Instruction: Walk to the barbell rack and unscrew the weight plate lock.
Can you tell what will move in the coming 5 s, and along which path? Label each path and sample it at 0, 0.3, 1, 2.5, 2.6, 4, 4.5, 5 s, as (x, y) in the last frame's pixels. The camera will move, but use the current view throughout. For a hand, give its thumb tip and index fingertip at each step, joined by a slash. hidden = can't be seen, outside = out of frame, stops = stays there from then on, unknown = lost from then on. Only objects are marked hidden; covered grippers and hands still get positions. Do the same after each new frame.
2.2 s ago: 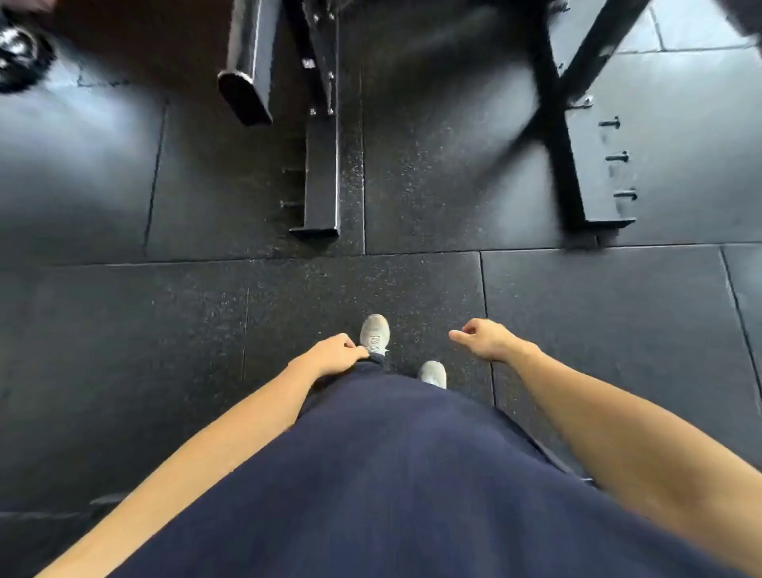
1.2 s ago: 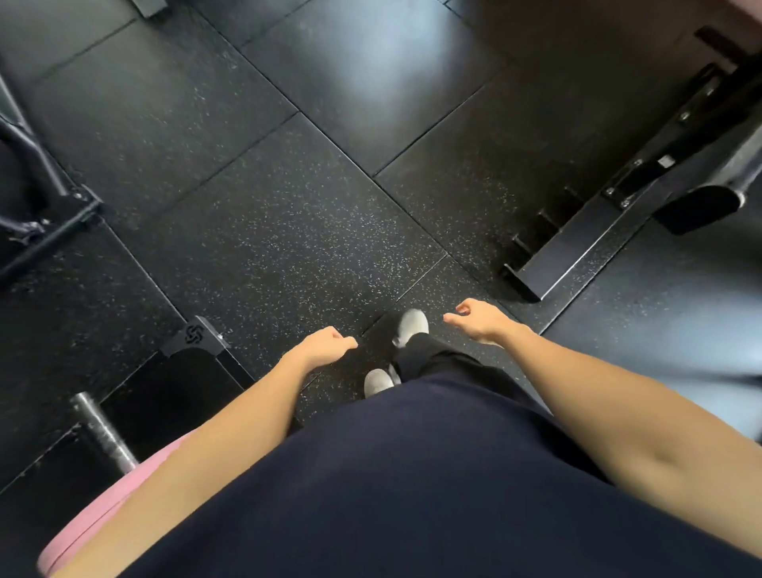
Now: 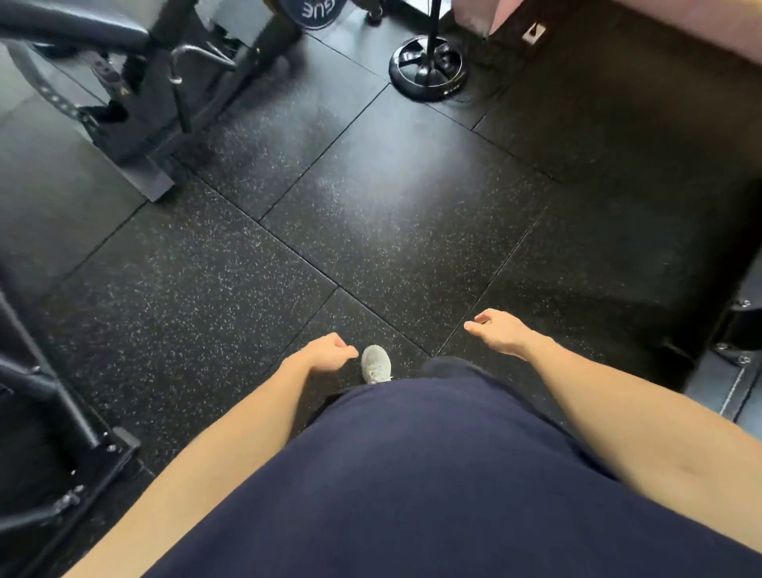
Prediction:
left hand: (358, 351)/(340, 358) (360, 242)/(352, 247) (455, 57)/(447, 61) outside outside unknown
right hand: (463, 322)/(476, 321) (456, 242)/(468, 247) (518, 74)/(527, 88) outside outside unknown

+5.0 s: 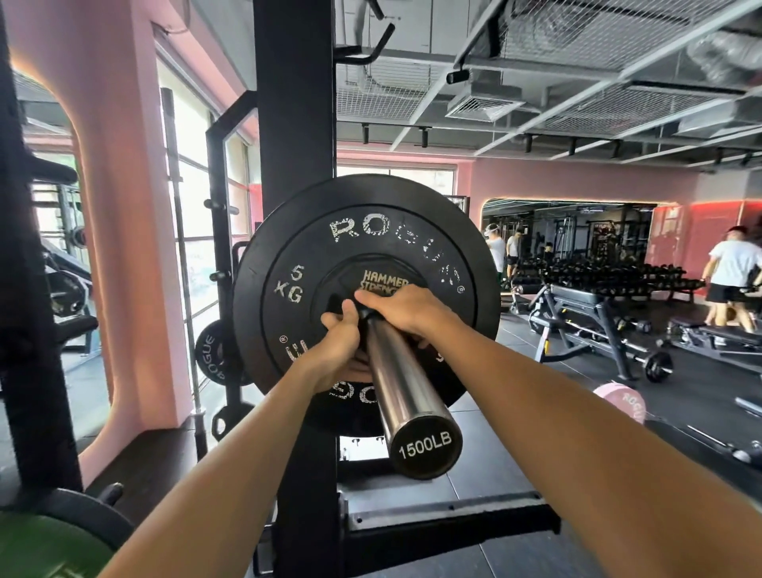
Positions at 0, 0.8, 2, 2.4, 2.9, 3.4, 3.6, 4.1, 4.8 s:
black barbell lock collar: (371, 313) (376, 314) (388, 343) (408, 417) (596, 471) (721, 455) (684, 431) (563, 420) (522, 494)
left hand: (354, 298)/(357, 317) (376, 298)/(358, 315) (381, 330)/(372, 349) (414, 414)/(389, 423) outside/(670, 554) outside outside/(727, 416) (580, 458)/(558, 406) (529, 502)/(518, 467)
right hand: (355, 293)/(389, 310) (377, 286)/(394, 292) (437, 324)/(441, 363) (502, 387)/(510, 460) outside outside outside (601, 411)/(608, 424) (546, 478)/(546, 485)

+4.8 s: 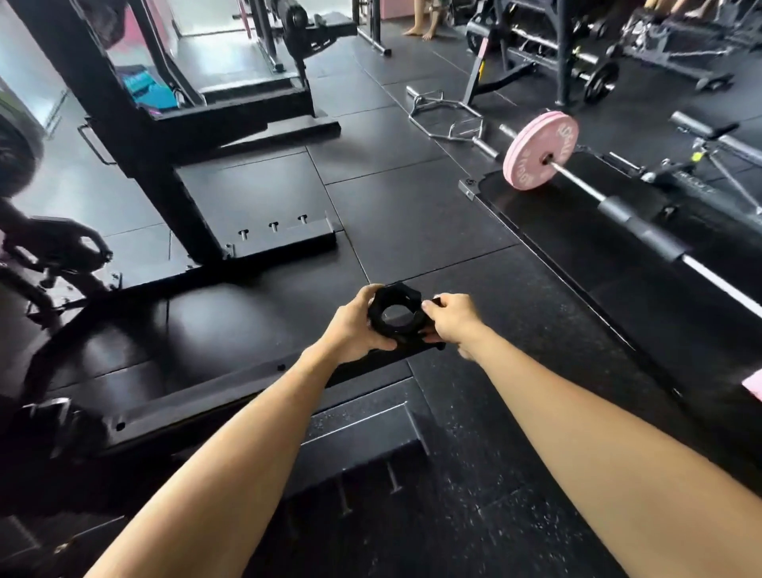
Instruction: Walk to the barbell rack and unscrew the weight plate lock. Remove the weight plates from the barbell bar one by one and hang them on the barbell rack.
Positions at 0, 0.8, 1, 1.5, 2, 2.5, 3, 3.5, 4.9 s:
left hand: (392, 351)/(384, 292) (413, 343)/(382, 286) (433, 378)/(391, 311) unknown
right hand: (425, 304)/(426, 311) (439, 303)/(441, 284) (449, 338)/(454, 300) unknown

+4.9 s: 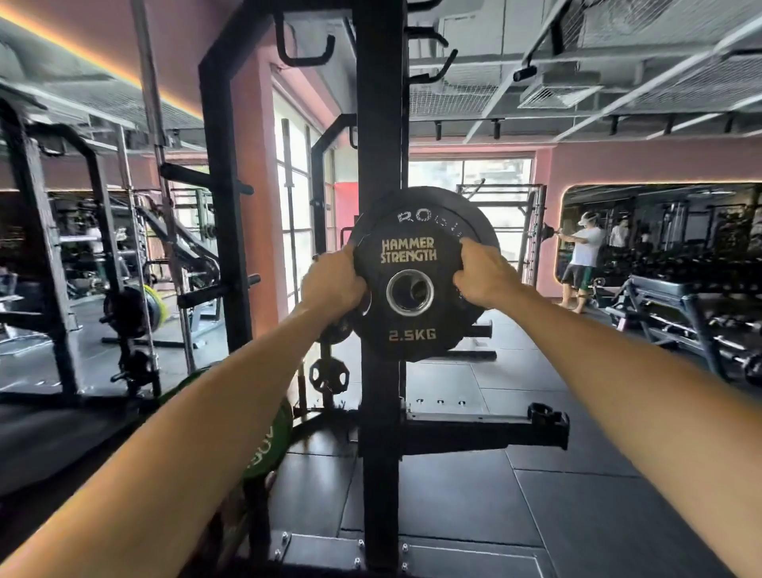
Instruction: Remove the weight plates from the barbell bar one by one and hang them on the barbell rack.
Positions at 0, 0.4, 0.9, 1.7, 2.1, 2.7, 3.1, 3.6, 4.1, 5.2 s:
small black Hammer Strength 2.5 kg plate: (410, 292) (325, 297) (36, 300) (50, 251) (106, 208) (160, 170) (183, 172) (215, 181) (222, 184) (216, 183)
left hand: (352, 277)/(355, 253) (250, 278)/(254, 249) outside outside (63, 193)/(67, 180) (127, 161)/(129, 150) (155, 160)/(157, 152) (191, 168)/(190, 162) (200, 172)/(195, 164) (186, 238)/(185, 226)
right hand: (461, 272)/(460, 262) (377, 273)/(377, 262) (111, 277)/(122, 262) (96, 238)/(99, 231) (140, 197)/(143, 192) (189, 164)/(194, 166) (208, 167)/(211, 169) (236, 175)/(239, 172) (239, 174)/(244, 167) (207, 238)/(233, 228)

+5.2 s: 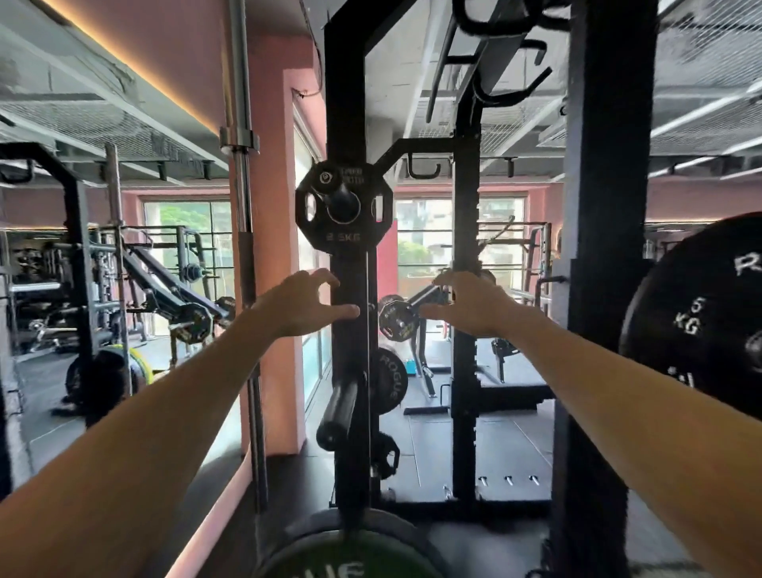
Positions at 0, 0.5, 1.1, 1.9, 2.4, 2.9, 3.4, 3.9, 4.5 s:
large black Rogue 5 kg plate: (720, 334) (720, 334) (720, 334) (720, 334) (720, 334) (726, 344) (684, 348) (738, 364) outside
left hand: (362, 312)/(341, 284) (452, 386)/(391, 321) unknown
right hand: (413, 312)/(432, 287) (550, 372)/(546, 316) unknown

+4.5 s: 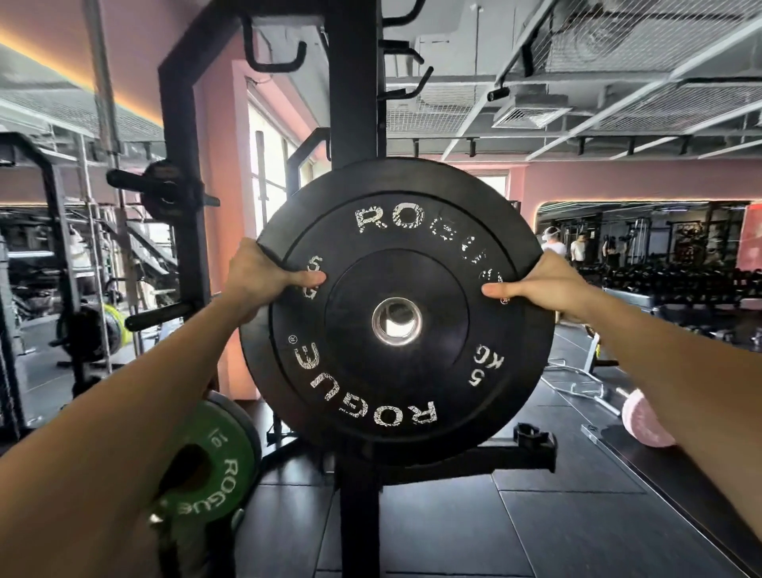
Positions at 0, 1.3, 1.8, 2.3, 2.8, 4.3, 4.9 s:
large black Rogue 5 kg plate: (396, 319) outside (23, 318) (83, 315) (123, 320) (172, 302) (144, 298)
left hand: (328, 274)/(291, 252) outside outside (23, 282)/(26, 272) (78, 294)/(89, 284) (143, 293)/(121, 274) (132, 296)/(129, 291)
right hand: (484, 293)/(495, 273) outside/(75, 296) (76, 288)/(104, 286) (123, 292)/(150, 290) (154, 302)/(186, 298) (213, 300)/(249, 285) (210, 301)/(237, 291)

